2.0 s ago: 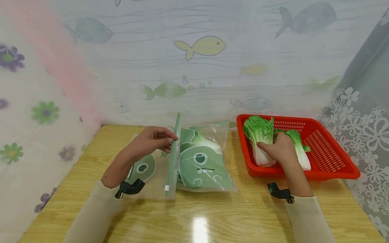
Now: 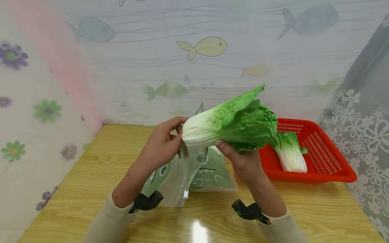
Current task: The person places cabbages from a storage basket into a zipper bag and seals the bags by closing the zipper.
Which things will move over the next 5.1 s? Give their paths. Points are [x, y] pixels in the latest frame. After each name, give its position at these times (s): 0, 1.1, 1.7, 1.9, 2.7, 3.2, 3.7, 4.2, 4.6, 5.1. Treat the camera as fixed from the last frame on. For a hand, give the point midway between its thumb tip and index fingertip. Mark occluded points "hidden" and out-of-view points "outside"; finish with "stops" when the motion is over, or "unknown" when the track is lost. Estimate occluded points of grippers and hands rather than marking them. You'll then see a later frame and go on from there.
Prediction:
clear zipper bag with green monster print: [170, 179] [174, 179] [172, 181] [174, 180] [174, 178] [179, 180] [172, 177] [162, 170] [162, 166] [158, 165]
green and white napa cabbage: [231, 126] [223, 130] [208, 147] [213, 131] [190, 156] [191, 165] [186, 160] [178, 160] [175, 153] [168, 151]
left hand: [188, 127] [184, 125] [187, 124] [187, 125] [191, 127] [197, 136] [187, 126] [169, 121] [164, 118] [161, 119]
right hand: [217, 133] [211, 135] [203, 144] [208, 137] [187, 155] [198, 144] [189, 151] [225, 137] [269, 133] [289, 154]

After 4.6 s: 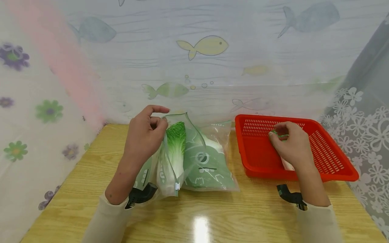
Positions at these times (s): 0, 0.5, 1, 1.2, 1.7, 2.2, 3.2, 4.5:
clear zipper bag with green monster print: [163, 165] [159, 164] [153, 163] [153, 164] [157, 166] [159, 168] [158, 173] [160, 171]
green and white napa cabbage: [176, 152] [169, 150] [166, 150] [165, 152] [170, 155] [173, 157] [171, 162] [166, 170]
green and white napa cabbage: [284, 159] [288, 149] [289, 149] [289, 145] [288, 135] [272, 126] [206, 125] [191, 136]
left hand: [165, 117] [162, 118] [156, 119] [153, 120] [157, 121] [165, 126] [171, 123] [176, 120]
right hand: [270, 132] [291, 154] [294, 156] [293, 153] [290, 141] [275, 130] [205, 130] [193, 133]

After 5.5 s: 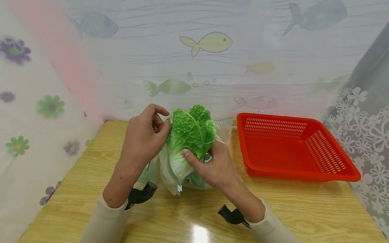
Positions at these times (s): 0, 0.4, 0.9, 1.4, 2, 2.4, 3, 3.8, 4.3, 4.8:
clear zipper bag with green monster print: [163, 169] [164, 168] [175, 165] [173, 164] [162, 168] [166, 168] [172, 162] [172, 171] stops
green and white napa cabbage: [187, 140] [185, 148] [192, 143] [188, 145] [185, 146] [183, 150] [189, 146] [189, 153] [192, 152] [183, 141]
filled zipper bag with green monster print: [205, 162] [222, 150] [236, 149] [234, 144] stops
left hand: [167, 120] [174, 124] [181, 126] [181, 125] [174, 124] [176, 124] [174, 122] [184, 131] [189, 131] [175, 119]
right hand: [185, 146] [181, 153] [191, 144] [185, 150] [177, 141] [175, 146] [179, 143] [190, 150] [194, 150] [192, 134]

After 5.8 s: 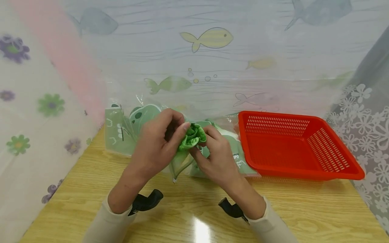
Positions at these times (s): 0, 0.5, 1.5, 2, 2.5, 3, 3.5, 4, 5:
clear zipper bag with green monster print: [139, 132] [168, 162] [174, 169] [181, 171] [176, 167] [148, 148] [173, 178] [175, 166] [202, 166]
green and white napa cabbage: hidden hidden hidden hidden hidden hidden hidden [173, 168] [212, 172]
green and white napa cabbage: [189, 140] [189, 138] [193, 143] [198, 150] [193, 143] [191, 176] [187, 171] [182, 137] [200, 143]
left hand: [182, 125] [177, 121] [181, 126] [196, 134] [187, 126] [201, 140] [186, 128] [152, 110] [165, 123]
right hand: [188, 143] [184, 137] [187, 138] [194, 145] [187, 137] [190, 145] [183, 141] [200, 146] [245, 127]

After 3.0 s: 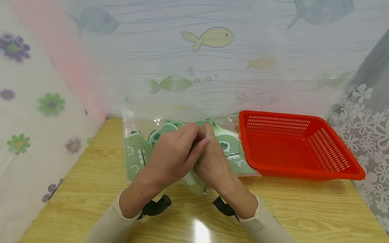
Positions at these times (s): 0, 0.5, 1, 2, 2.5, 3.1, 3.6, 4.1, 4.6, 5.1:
clear zipper bag with green monster print: [149, 148] [174, 179] [176, 167] [203, 167] [211, 163] [211, 155] [210, 152] [212, 162] [210, 173] [212, 175]
green and white napa cabbage: hidden hidden [174, 169] [214, 172] [222, 171] [221, 159] [220, 159] [223, 172] [212, 180] [225, 182]
green and white napa cabbage: [191, 177] [188, 172] [183, 138] [201, 143] [206, 141] [200, 128] [202, 133] [205, 148] [206, 161] [206, 163]
left hand: [202, 140] [187, 128] [153, 110] [165, 123] [166, 120] [163, 116] [162, 118] [187, 119] [222, 135] [221, 136]
right hand: [190, 145] [184, 141] [201, 147] [247, 128] [248, 123] [257, 118] [256, 121] [239, 127] [224, 134] [225, 135]

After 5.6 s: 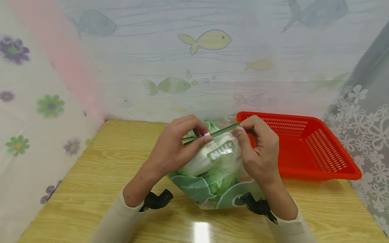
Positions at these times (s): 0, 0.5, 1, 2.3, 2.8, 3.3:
clear zipper bag with green monster print: [214, 170] [209, 166] [224, 161] [193, 172] [172, 159] hidden
green and white napa cabbage: [222, 178] [220, 172] [238, 167] [201, 162] [178, 146] hidden
green and white napa cabbage: [204, 157] [198, 154] [211, 143] [178, 134] [160, 126] hidden
left hand: [208, 139] [200, 137] [178, 133] [145, 117] [134, 126] unknown
right hand: [235, 130] [237, 125] [269, 116] [221, 133] [194, 133] unknown

